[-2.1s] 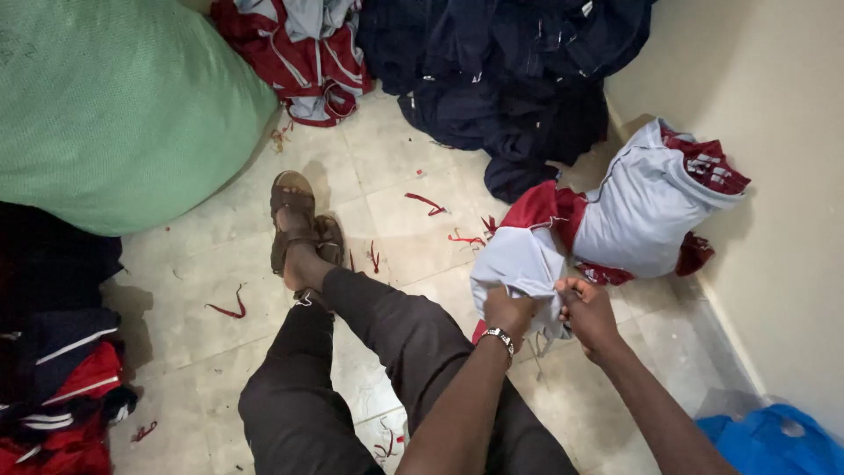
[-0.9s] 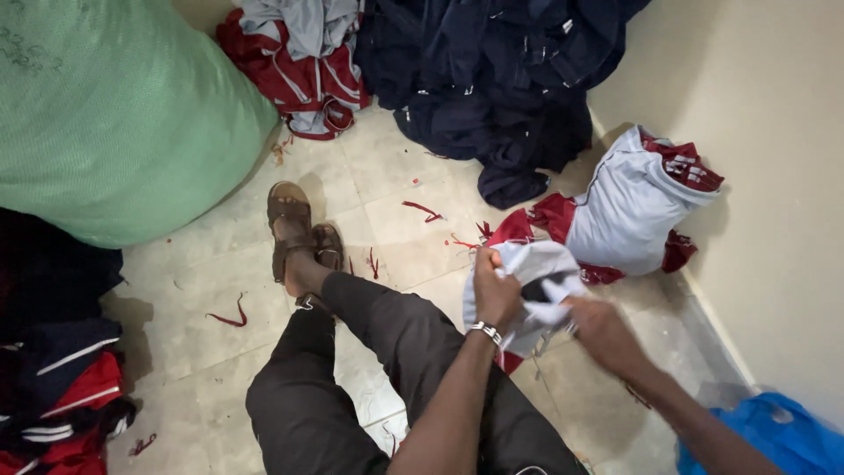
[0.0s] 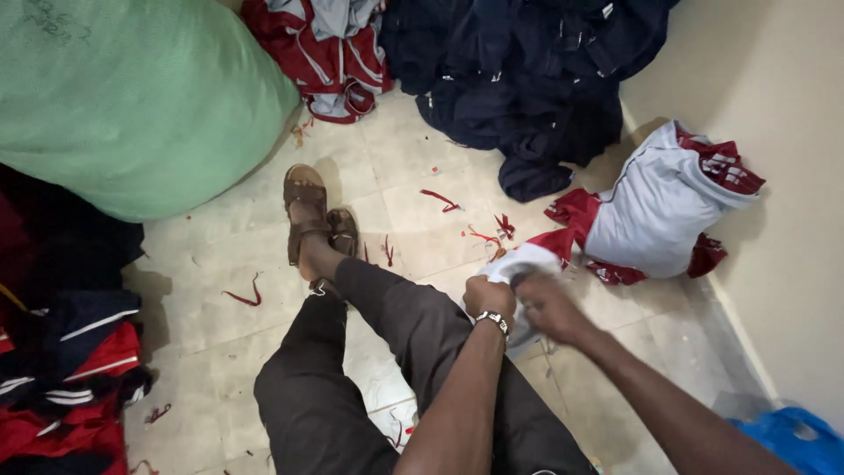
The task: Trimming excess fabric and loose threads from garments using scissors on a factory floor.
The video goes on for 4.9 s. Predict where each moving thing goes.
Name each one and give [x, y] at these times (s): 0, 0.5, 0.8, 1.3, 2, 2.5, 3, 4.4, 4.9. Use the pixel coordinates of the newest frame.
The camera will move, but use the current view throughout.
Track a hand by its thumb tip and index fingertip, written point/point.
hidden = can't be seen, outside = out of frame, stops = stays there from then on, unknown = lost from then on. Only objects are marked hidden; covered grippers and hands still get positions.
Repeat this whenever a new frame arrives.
light grey and red shirt: [525, 274] [533, 284] [559, 315] [585, 297] [684, 225] [586, 296] [587, 301] [396, 252] [282, 274]
left hand: [492, 287]/[491, 280] [532, 265]/[537, 262] [581, 329]/[591, 308] [552, 315]/[560, 289] [514, 269]/[513, 257] [557, 305]/[567, 301] [514, 263]/[510, 253] [354, 261]/[361, 256] [87, 401]/[87, 409]
right hand: [522, 307]/[512, 294] [546, 305]/[532, 284] [561, 290]/[553, 269] [618, 270]/[619, 252] outside [564, 352]/[562, 295] [616, 271]/[631, 283] [400, 194]/[374, 195] [309, 194]/[276, 192]

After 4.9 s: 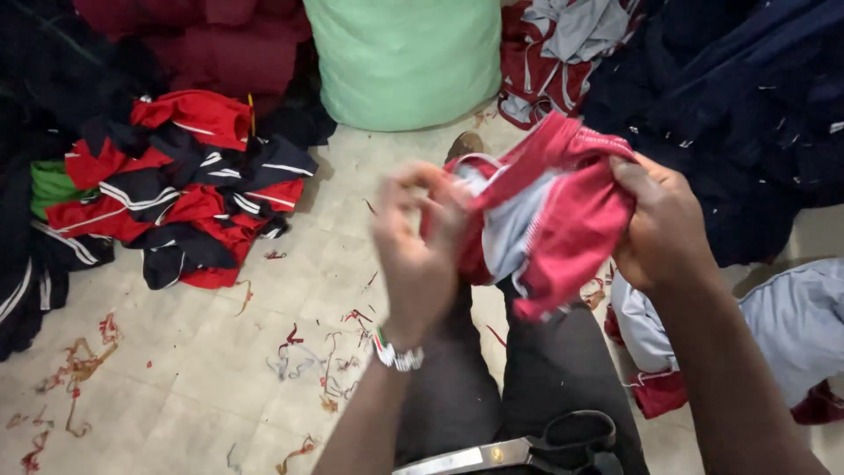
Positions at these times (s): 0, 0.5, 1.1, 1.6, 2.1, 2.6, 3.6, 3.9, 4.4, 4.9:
light grey and red shirt: [541, 211] [404, 282] [440, 254] [438, 272] [442, 268] [442, 261] [459, 288] [461, 288] [458, 290] [458, 298]
large tailor's scissors: [514, 453] [514, 453] [514, 453] [514, 453] [514, 453] [514, 453] [514, 453] [514, 453] [514, 453] [524, 467]
left hand: [446, 204]/[444, 209] [339, 288]/[335, 278] [473, 292]/[448, 270] unknown
right hand: [618, 166]/[591, 152] [492, 322]/[479, 264] [490, 251]/[490, 251] [483, 252]/[482, 256] [485, 250]/[485, 254] [487, 245]/[488, 247] [516, 257]/[512, 263] [559, 267]/[559, 268] [546, 396]/[531, 388] outside/[558, 441]

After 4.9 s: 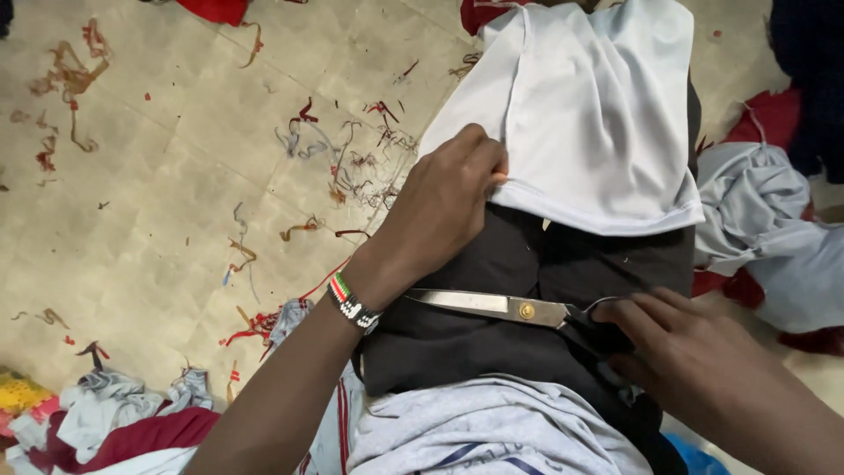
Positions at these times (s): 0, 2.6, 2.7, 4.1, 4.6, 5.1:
light grey and red shirt: [580, 119] [498, 132] [509, 105] [662, 86] [657, 120] [767, 201]
large tailor's scissors: [533, 311] hidden hidden [698, 115] outside [723, 120]
left hand: [492, 178]/[496, 178] [492, 165]/[486, 133] [509, 147]/[502, 118] [655, 188]/[672, 161] [633, 168]/[667, 152] [589, 145]/[625, 133]

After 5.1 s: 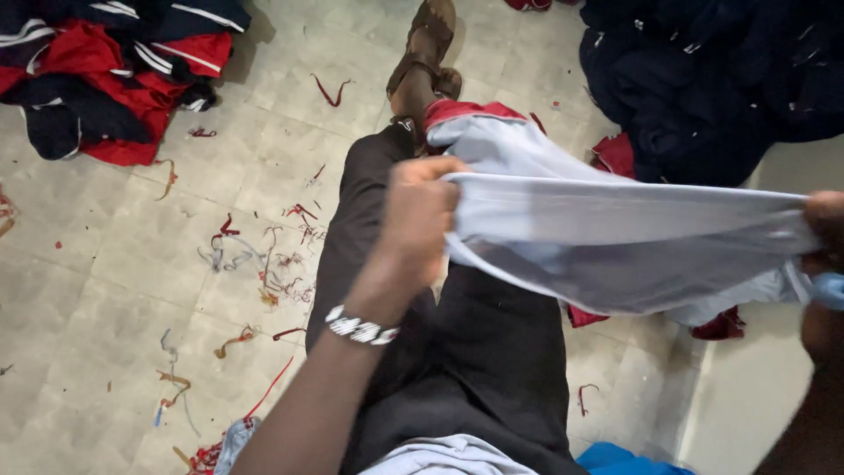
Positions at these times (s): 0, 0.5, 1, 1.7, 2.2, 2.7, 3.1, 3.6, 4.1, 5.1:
light grey and red shirt: [580, 218] [459, 230] [469, 215] [469, 221] [467, 221] [473, 231] [472, 234] [470, 238] [466, 235] [473, 237]
large tailor's scissors: [550, 166] [443, 189] [502, 308] [492, 327] [472, 322] [493, 329] [486, 338] [467, 333] [479, 341] [494, 336]
left hand: [458, 201]/[477, 189] [339, 270]/[344, 247] [381, 220]/[384, 212] [381, 222]/[384, 213] [370, 234]/[378, 221] [386, 227]/[385, 221] [374, 226]/[374, 221] [373, 232]/[370, 224] [359, 232]/[361, 228] [370, 240]/[371, 238]

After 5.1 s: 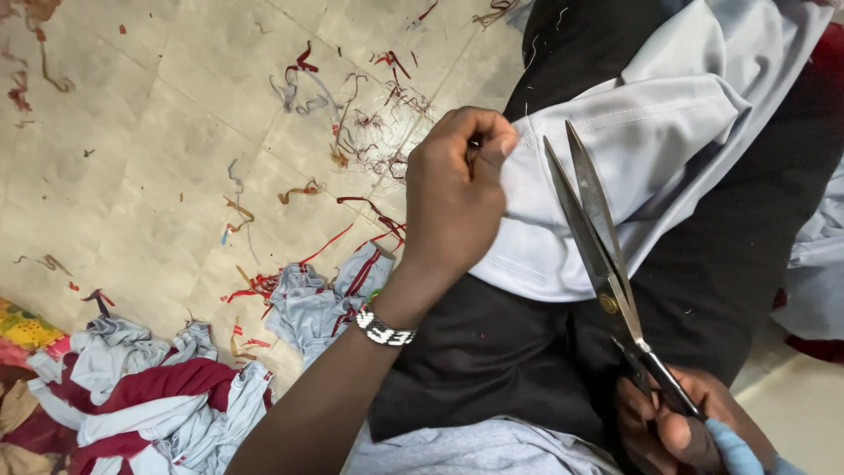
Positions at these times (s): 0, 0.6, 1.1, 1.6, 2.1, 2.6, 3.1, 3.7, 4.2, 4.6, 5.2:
light grey and red shirt: [626, 152] [626, 150] [624, 153] [598, 172] [619, 147] [660, 102] [661, 94] [669, 81] [669, 84] [661, 83] [658, 88]
large tailor's scissors: [615, 303] [610, 315] [569, 302] [713, 199] outside outside [787, 178] [742, 220] [712, 209] [699, 198] [667, 199]
left hand: [504, 146]/[509, 146] [496, 144]/[503, 140] [488, 150]/[484, 148] [366, 114]/[368, 128] [451, 184]/[446, 168] [445, 72]/[463, 56] [580, 159]/[598, 129] [585, 141]/[589, 128] [562, 148]/[578, 128] [544, 146]/[562, 114] [507, 145]/[533, 118]
right hand: [672, 428]/[645, 413] [691, 433]/[662, 419] [648, 423]/[622, 414] [661, 324]/[701, 297] [825, 133]/outside outside [764, 296]/[834, 246] [767, 323]/[805, 293] [777, 302]/[801, 282] [762, 272]/[802, 266] [747, 266]/[776, 272]

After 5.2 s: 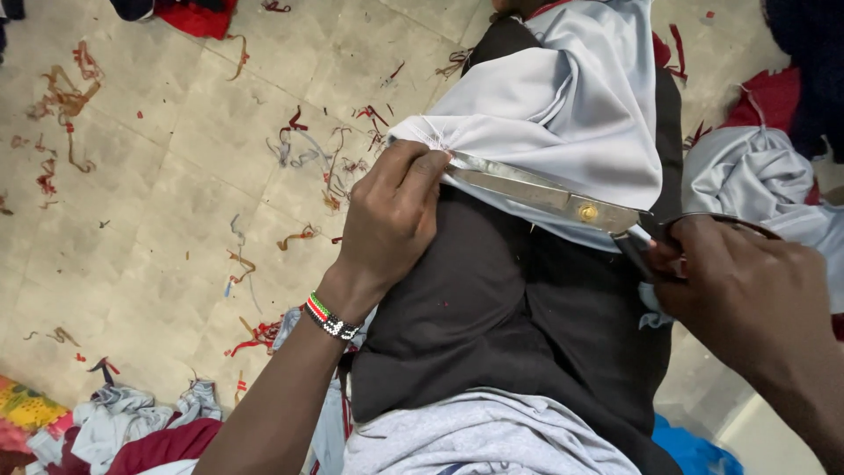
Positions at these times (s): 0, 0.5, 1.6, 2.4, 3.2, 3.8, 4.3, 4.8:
light grey and red shirt: [554, 125] [549, 124] [550, 135] [554, 144] [547, 147] [543, 156] stops
large tailor's scissors: [589, 212] [569, 202] [601, 246] [581, 250] [587, 281] [560, 280] [553, 274] [570, 286]
left hand: [433, 176]/[444, 153] [426, 174]/[438, 156] [445, 173]/[447, 142] [442, 163]/[443, 153] [431, 173]/[434, 171] [430, 181]/[428, 180] [413, 179]/[409, 177] [431, 184]/[427, 154]
right hand: [666, 261]/[687, 262] [643, 229]/[672, 250] [620, 351]/[646, 338] [612, 356]/[638, 355] [666, 388]/[663, 377] [614, 367]/[631, 370] [600, 378]/[615, 369] [641, 384]/[635, 380]

